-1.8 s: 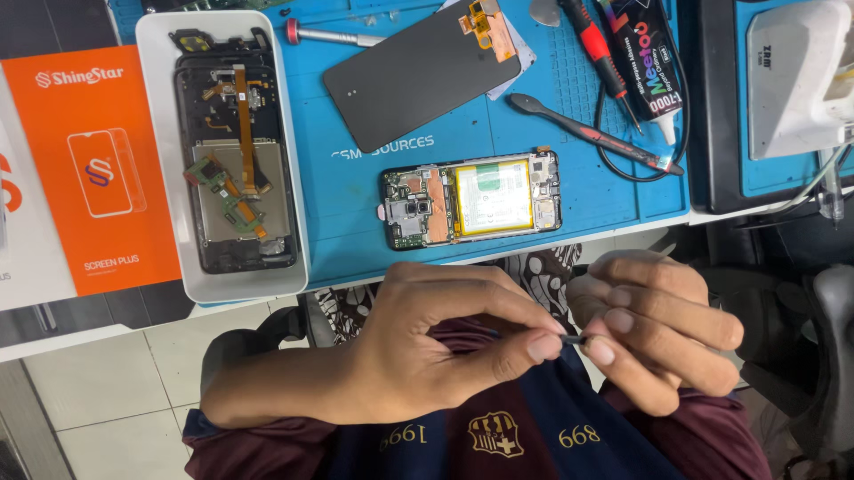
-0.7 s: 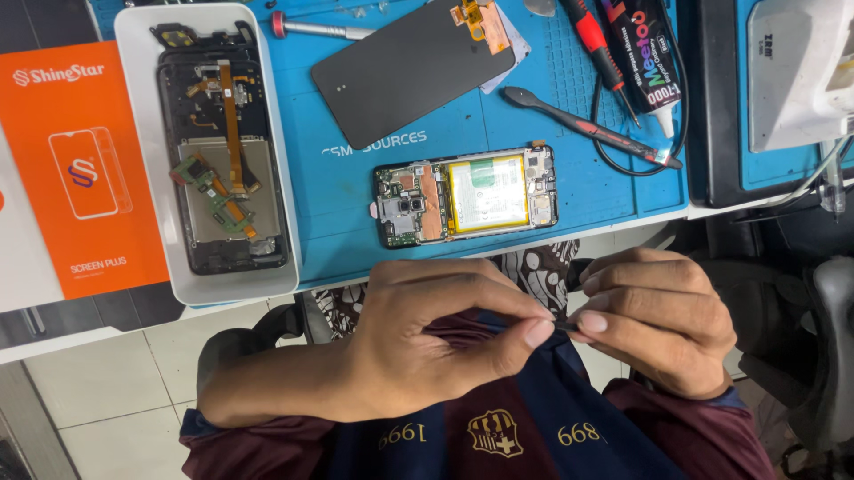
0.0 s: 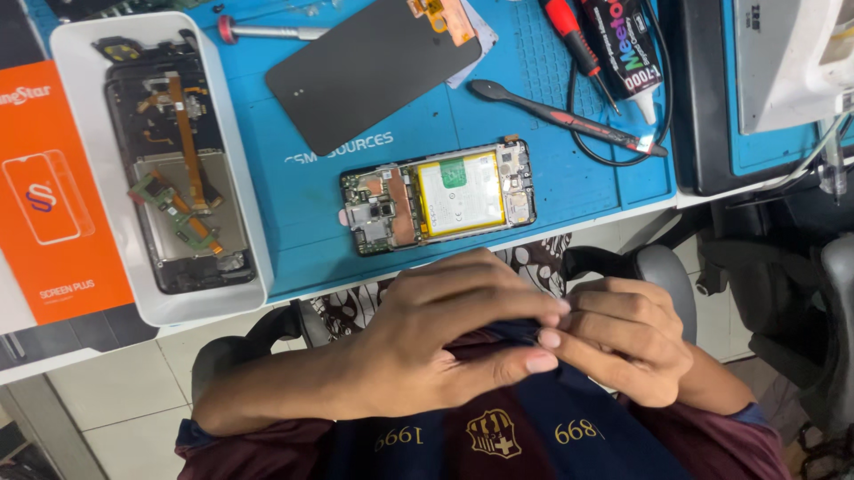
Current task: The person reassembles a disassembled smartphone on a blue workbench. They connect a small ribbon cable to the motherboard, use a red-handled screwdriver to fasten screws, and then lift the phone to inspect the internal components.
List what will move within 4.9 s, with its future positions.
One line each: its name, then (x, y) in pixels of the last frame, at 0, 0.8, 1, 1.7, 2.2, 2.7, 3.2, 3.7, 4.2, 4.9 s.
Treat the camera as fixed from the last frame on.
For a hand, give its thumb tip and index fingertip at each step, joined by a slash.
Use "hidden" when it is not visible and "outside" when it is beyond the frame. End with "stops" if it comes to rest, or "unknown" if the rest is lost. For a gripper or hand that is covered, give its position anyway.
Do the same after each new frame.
small black phone component: (551, 328) (533, 155) (517, 152) (520, 164) (521, 168) (525, 172) (525, 176) (543, 178) (537, 214) (527, 217)
left hand: (545, 368)/(557, 299) (461, 182)/(490, 127) (458, 187)/(487, 137) (467, 206)/(484, 148) (475, 215)/(488, 154) (476, 218)/(490, 163) (488, 210)/(491, 156) (493, 196)/(487, 155) (530, 216)/(519, 192) (527, 225)/(516, 216)
right hand: (541, 334)/(554, 325) (556, 161)/(561, 142) (539, 162)/(541, 138) (538, 174)/(541, 146) (537, 181)/(539, 152) (543, 183)/(544, 156) (542, 186)/(542, 159) (556, 189)/(561, 159) (545, 243)/(564, 212) (543, 236)/(540, 205)

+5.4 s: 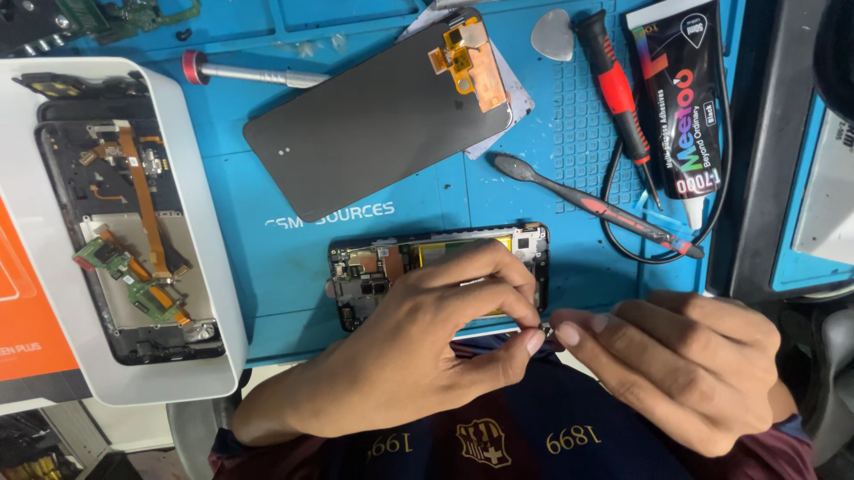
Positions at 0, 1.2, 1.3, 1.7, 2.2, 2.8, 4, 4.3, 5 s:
small black phone component: (547, 329) (544, 246) (537, 240) (535, 222) (528, 216) (532, 221) (532, 224) stops
left hand: (539, 352)/(525, 332) (485, 249)/(514, 193) (488, 257)/(520, 200) (496, 257)/(514, 209) (491, 249)/(510, 208) (506, 239)/(508, 218) (511, 248)/(514, 229) (510, 246)/(516, 224) (508, 250)/(509, 229)
right hand: (567, 322)/(564, 322) (588, 272)/(570, 236) (578, 266)/(558, 232) (567, 235)/(552, 209) (581, 241)/(548, 204) (561, 236)/(558, 206) (549, 232)/(556, 211) (546, 235)/(556, 214) (540, 247)/(546, 233)

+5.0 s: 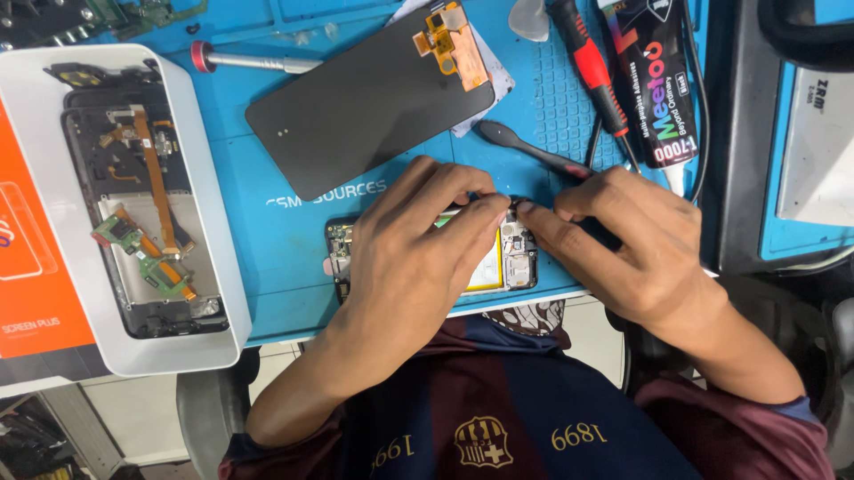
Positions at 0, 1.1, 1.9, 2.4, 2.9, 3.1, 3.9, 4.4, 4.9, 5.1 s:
left hand: (495, 225)/(495, 204) (506, 230)/(505, 199) (506, 240)/(501, 213) (505, 239)/(495, 212) (495, 245)/(494, 215) (491, 245)/(493, 217) (480, 250)/(506, 202) (497, 250)/(508, 207) (509, 240)/(507, 209) (508, 239)/(504, 210)
right hand: (528, 225)/(531, 208) (531, 228)/(541, 200) (542, 231)/(537, 196) (533, 236)/(536, 210) (527, 239)/(542, 205) (527, 238)/(540, 207) (528, 248)/(541, 213) (514, 265)/(529, 222) (502, 270)/(518, 221) (501, 272)/(516, 221)

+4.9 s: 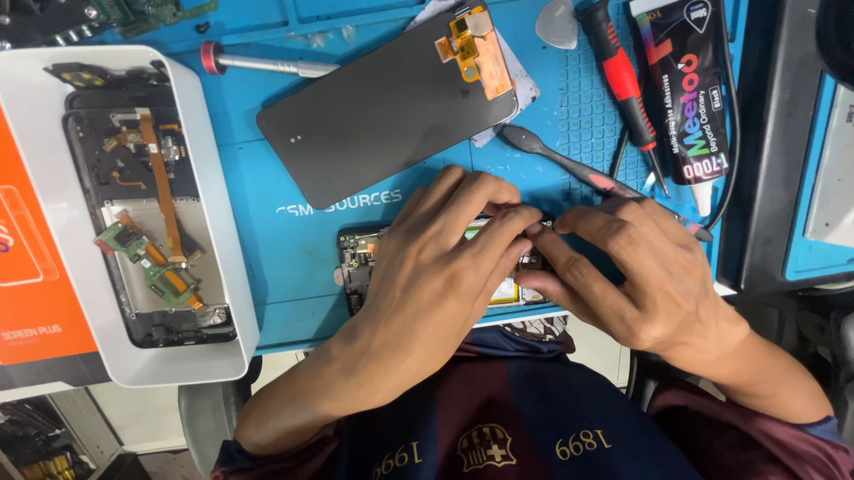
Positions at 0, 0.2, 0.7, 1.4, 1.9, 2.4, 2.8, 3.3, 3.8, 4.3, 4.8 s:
left hand: (526, 250)/(526, 218) (525, 249)/(523, 219) (524, 253)/(517, 216) (528, 251)/(521, 223) (509, 261)/(528, 226) (526, 277)/(520, 223) (519, 262)/(515, 218) (512, 258)/(512, 220) (511, 259)/(515, 214) (522, 254)/(512, 208) (499, 259)/(514, 217)
right hand: (516, 278)/(536, 230) (514, 280)/(534, 229) (543, 258)/(565, 223) (541, 256)/(556, 217) (571, 247)/(565, 208) (567, 241)/(559, 203) (580, 247)/(553, 209) (570, 258)/(553, 213) (559, 246)/(566, 211) (562, 241)/(552, 203) (563, 227)/(567, 202)

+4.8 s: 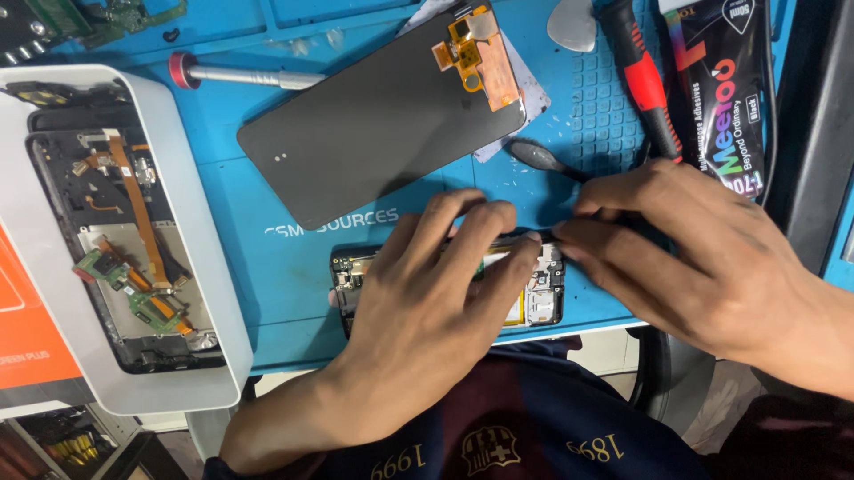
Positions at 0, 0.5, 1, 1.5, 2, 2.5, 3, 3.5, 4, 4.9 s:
left hand: (506, 286)/(523, 244) (492, 280)/(521, 237) (508, 282)/(524, 235) (489, 271)/(529, 223) (489, 276)/(528, 233) (497, 278)/(530, 234) (517, 287)/(530, 243) (510, 289)/(522, 249) (521, 284)/(517, 249) (521, 277)/(519, 240)
right hand: (577, 253)/(583, 228) (531, 299)/(552, 258) (521, 297)/(547, 248) (532, 306)/(551, 246) (556, 296)/(579, 255) (571, 284)/(572, 240) (583, 286)/(570, 239) (594, 295)/(578, 246) (589, 287)/(575, 241) (589, 272)/(566, 231)

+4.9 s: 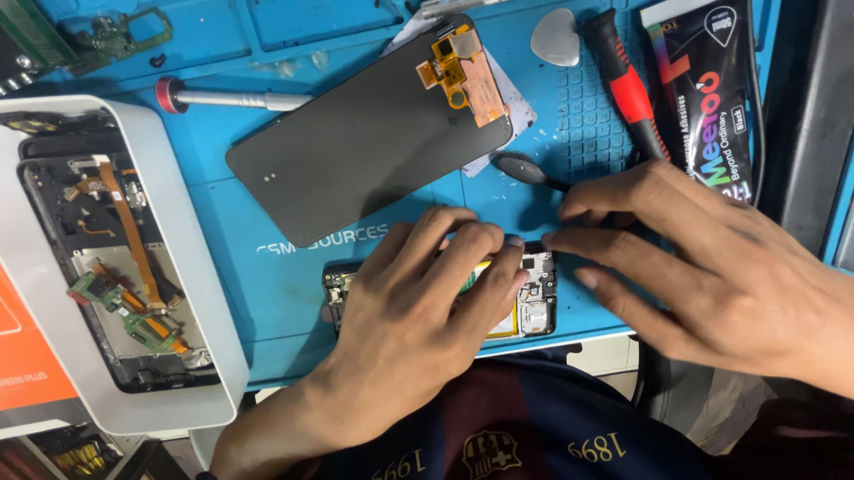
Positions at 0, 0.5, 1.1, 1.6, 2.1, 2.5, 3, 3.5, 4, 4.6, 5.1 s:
left hand: (515, 285)/(511, 249) (517, 265)/(511, 245) (517, 262)/(510, 245) (503, 285)/(506, 248) (508, 297)/(513, 267) (515, 290)/(519, 254) (531, 296)/(519, 256) (527, 289)/(515, 255) (525, 300)/(523, 257) (527, 297)/(516, 261) (555, 315)/(527, 262)
right hand: (582, 280)/(559, 239) (611, 274)/(608, 248) (560, 297)/(580, 265) (535, 303)/(547, 256) (526, 307)/(553, 245) (553, 308)/(571, 261) (550, 301)/(565, 261) (541, 298)/(556, 249) (572, 294)/(600, 257) (571, 270)/(583, 255) (570, 274)/(578, 255)

